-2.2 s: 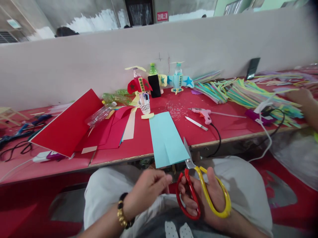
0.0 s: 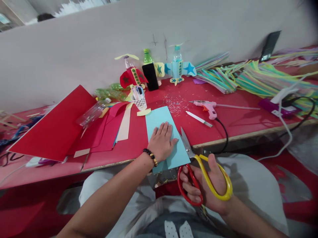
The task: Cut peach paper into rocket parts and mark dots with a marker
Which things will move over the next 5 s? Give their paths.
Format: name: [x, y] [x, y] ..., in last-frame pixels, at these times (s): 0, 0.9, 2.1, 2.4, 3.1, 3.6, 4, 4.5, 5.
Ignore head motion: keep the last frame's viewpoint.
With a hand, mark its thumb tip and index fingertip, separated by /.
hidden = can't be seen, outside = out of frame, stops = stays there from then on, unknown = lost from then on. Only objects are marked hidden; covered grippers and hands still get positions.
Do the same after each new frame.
scissors with red and yellow handles: [194, 163] [188, 172] [186, 166] [184, 161] [184, 157] [186, 170] [186, 163] [186, 164] [186, 156]
small light blue paper piece: hidden [170, 156] [168, 158] [168, 158] [167, 158] [167, 165] [167, 171] [164, 182] [164, 181]
large light blue paper sheet: hidden [155, 127] [155, 128] [155, 131] [154, 140] [154, 144] [154, 148] stops
right hand: [208, 154]/[190, 172] [207, 167]/[182, 188] [204, 159]/[178, 174] [199, 155]/[177, 167] [196, 150]/[175, 161] [201, 165]/[180, 180] [198, 156]/[179, 173] [200, 158]/[180, 173] [201, 150]/[180, 161]

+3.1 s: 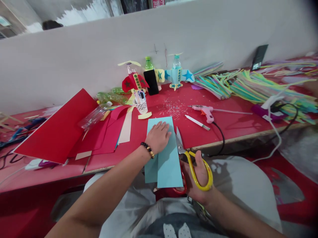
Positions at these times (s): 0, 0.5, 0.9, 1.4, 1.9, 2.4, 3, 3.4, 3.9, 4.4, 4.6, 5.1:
scissors with red and yellow handles: [185, 157] [187, 169] [187, 163] [187, 164] [187, 156] [187, 153] [199, 152] [201, 164] [237, 144] [238, 136] [234, 132] [229, 127]
small light blue paper piece: [168, 160] [168, 167] [168, 173] [166, 182] [165, 182] [162, 179] [167, 174] [165, 143] [164, 140] stops
large light blue paper sheet: [155, 142] [156, 147] [156, 152] [157, 152] [157, 152] [156, 152] [155, 152] [161, 131] [157, 125] stops
right hand: [196, 152]/[176, 161] [200, 166]/[181, 180] [198, 158]/[181, 173] [199, 159]/[181, 173] [200, 151]/[181, 162] [200, 146]/[181, 158] [199, 153]/[190, 161] [189, 175]/[191, 169] [236, 155]/[243, 150] [237, 141]/[248, 144] [233, 136]/[244, 135] [226, 127]/[231, 126]

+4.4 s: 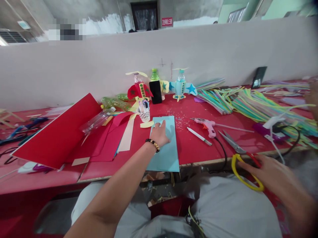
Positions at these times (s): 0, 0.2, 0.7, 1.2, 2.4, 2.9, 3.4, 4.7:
scissors with red and yellow handles: [241, 155] [237, 150] [232, 144] stops
small light blue paper piece: [165, 152] [165, 152] [165, 152] [163, 154] [167, 168] [175, 155] [167, 157] [165, 158]
left hand: [170, 141]/[164, 121] [169, 142]/[163, 122] [169, 145]/[165, 127] [166, 177]/[167, 164] [162, 188]/[163, 157] [156, 164]/[151, 146] [156, 170]/[148, 172] [153, 163]/[146, 157]
right hand: [241, 160]/[252, 164] [236, 153]/[247, 153] [229, 144]/[234, 143] [189, 145]/[189, 144] [183, 170]/[169, 167] [179, 160]/[176, 159] [175, 152]/[174, 145] [177, 153]/[175, 141]

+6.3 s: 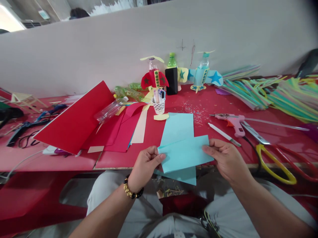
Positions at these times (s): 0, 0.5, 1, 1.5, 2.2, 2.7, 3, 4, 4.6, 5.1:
scissors with red and yellow handles: [267, 146] [267, 146] [267, 146] [267, 146] [267, 146] [267, 146] [267, 146] [270, 148] [277, 149] [262, 154]
small light blue paper piece: [185, 154] [183, 157] [183, 151] [183, 151] [184, 151] [181, 167] [183, 179] [178, 170] [176, 169] [174, 170]
left hand: [166, 154]/[159, 161] [159, 148]/[155, 160] [166, 155]/[164, 156] [167, 156]/[163, 157] [169, 163]/[167, 160] [176, 157]/[176, 144] [196, 159]/[179, 159] [182, 149]/[179, 152] [180, 150]/[179, 151] [176, 149]/[176, 151]
right hand: [202, 146]/[204, 150] [199, 149]/[204, 156] [201, 146]/[202, 148] [202, 145]/[206, 151] [203, 144]/[207, 149] [199, 152]/[204, 158] [200, 161]/[201, 164] [271, 155]/[274, 145] [276, 161]/[287, 150] unknown

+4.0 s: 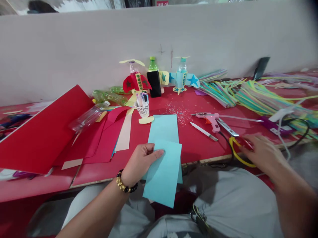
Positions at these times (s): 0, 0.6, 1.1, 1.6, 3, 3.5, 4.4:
scissors with red and yellow handles: [239, 139] [244, 140] [234, 146] [218, 155] [171, 143] stops
small light blue paper piece: [163, 173] [161, 172] [158, 174] [157, 175] [179, 147] [175, 138] [166, 167]
left hand: [165, 151]/[164, 155] [163, 153]/[163, 154] [159, 153]/[161, 154] [159, 154]/[160, 155] [169, 161]/[164, 164] [162, 149]/[160, 157] [166, 162]/[165, 156]
right hand: [241, 145]/[242, 136] [245, 150]/[251, 139] unknown

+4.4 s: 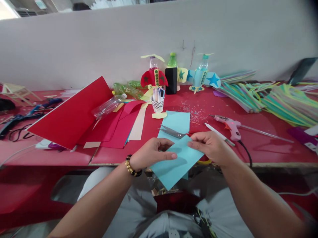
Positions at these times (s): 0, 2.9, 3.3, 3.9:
scissors with red and yellow handles: [186, 139] hidden hidden [203, 178]
small light blue paper piece: [177, 161] [172, 160] [171, 161] [168, 161]
left hand: [178, 156]/[177, 151] [177, 148]/[175, 151] [176, 148]/[176, 151] [174, 149]/[173, 153]

